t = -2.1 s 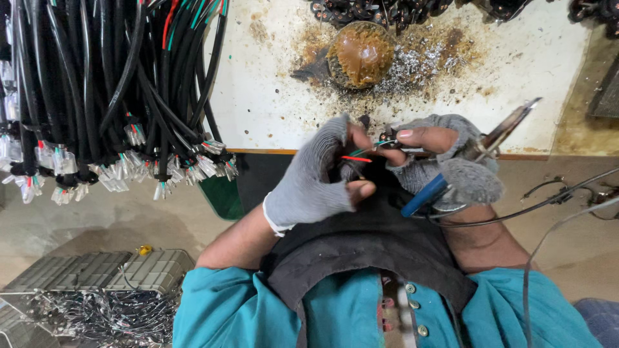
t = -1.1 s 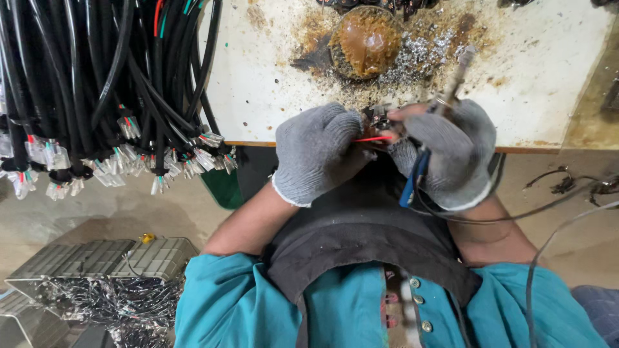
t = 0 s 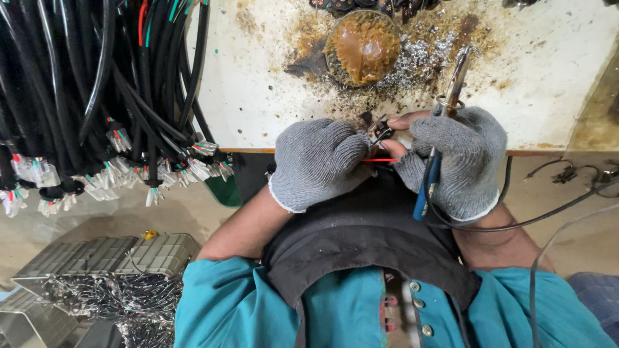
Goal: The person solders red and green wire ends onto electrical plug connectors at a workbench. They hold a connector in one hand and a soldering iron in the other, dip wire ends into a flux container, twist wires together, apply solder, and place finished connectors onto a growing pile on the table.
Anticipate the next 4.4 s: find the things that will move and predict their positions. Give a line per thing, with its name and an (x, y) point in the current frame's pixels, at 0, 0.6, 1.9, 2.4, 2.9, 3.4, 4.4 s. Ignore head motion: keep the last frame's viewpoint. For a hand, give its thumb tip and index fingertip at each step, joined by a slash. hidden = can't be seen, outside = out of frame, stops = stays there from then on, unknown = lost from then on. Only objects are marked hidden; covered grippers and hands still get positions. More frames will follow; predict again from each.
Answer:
blue-handled soldering iron: (442, 130) (449, 137) (453, 189) (486, 157) (471, 152) (469, 176) (444, 140)
black cable with red and green wires: (368, 159) (370, 156) (375, 157) (366, 149) (363, 165) (377, 174) (359, 138)
small black plug connector: (382, 130) (383, 128) (387, 128) (391, 128) (390, 126) (395, 137) (377, 124)
left hand: (367, 171)/(363, 151) (369, 169)/(364, 146) (370, 172)/(366, 149) (369, 178)/(370, 142) (375, 173)/(371, 165) (379, 198)/(379, 179) (342, 158)/(340, 143)
right hand: (382, 146)/(413, 141) (400, 138)/(417, 135) (418, 180)/(427, 170) (451, 168)/(451, 145) (400, 152)/(414, 127) (418, 138)/(398, 157) (386, 144)/(419, 137)

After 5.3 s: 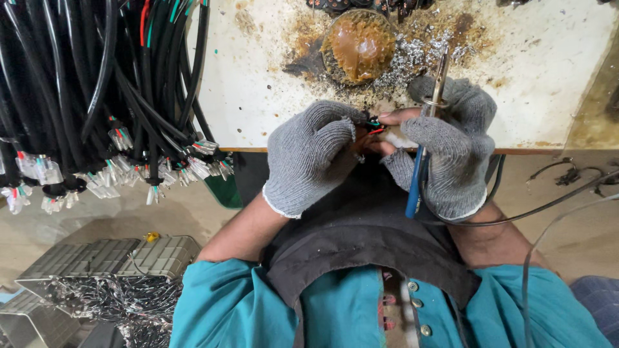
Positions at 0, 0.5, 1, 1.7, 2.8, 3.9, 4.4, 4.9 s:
blue-handled soldering iron: (427, 133) (426, 134) (441, 197) (428, 199) (433, 196) (431, 204) (431, 199) (442, 144)
left hand: (351, 148)/(354, 132) (357, 145)/(356, 132) (368, 138)/(358, 130) (369, 143)/(360, 129) (372, 142)/(363, 124) stops
right hand: (384, 137)/(400, 127) (383, 139)/(401, 131) (399, 194)/(408, 160) (404, 185)/(400, 173) (407, 185)/(404, 176) (412, 193)/(401, 181) (405, 189)/(405, 177) (405, 143)/(417, 137)

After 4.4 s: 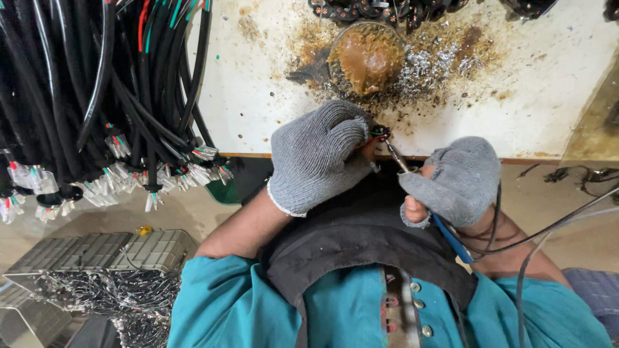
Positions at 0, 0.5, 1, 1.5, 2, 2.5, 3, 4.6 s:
blue-handled soldering iron: (428, 203) (443, 151) (442, 150) (447, 146) (443, 153) (498, 140) (480, 144) (523, 138)
black cable with red and green wires: (363, 144) (363, 142) (365, 142) (367, 142) (367, 140) (342, 152) hidden hidden
small black plug connector: (380, 131) (380, 130) (376, 130) (379, 130) (379, 128) (391, 112) hidden hidden
left hand: (374, 143)/(365, 136) (372, 144)/(365, 132) (370, 147)/(365, 135) (371, 144)/(365, 134) (369, 146)/(362, 135) (313, 167)/(305, 157) (472, 147)/(475, 137) outside
right hand: (403, 192)/(404, 180) (405, 150)/(417, 142) (390, 147)/(405, 133) (395, 139)/(408, 132) (395, 142)/(395, 136) (418, 131)/(426, 119) (426, 126)/(454, 107) (479, 131)/(523, 117)

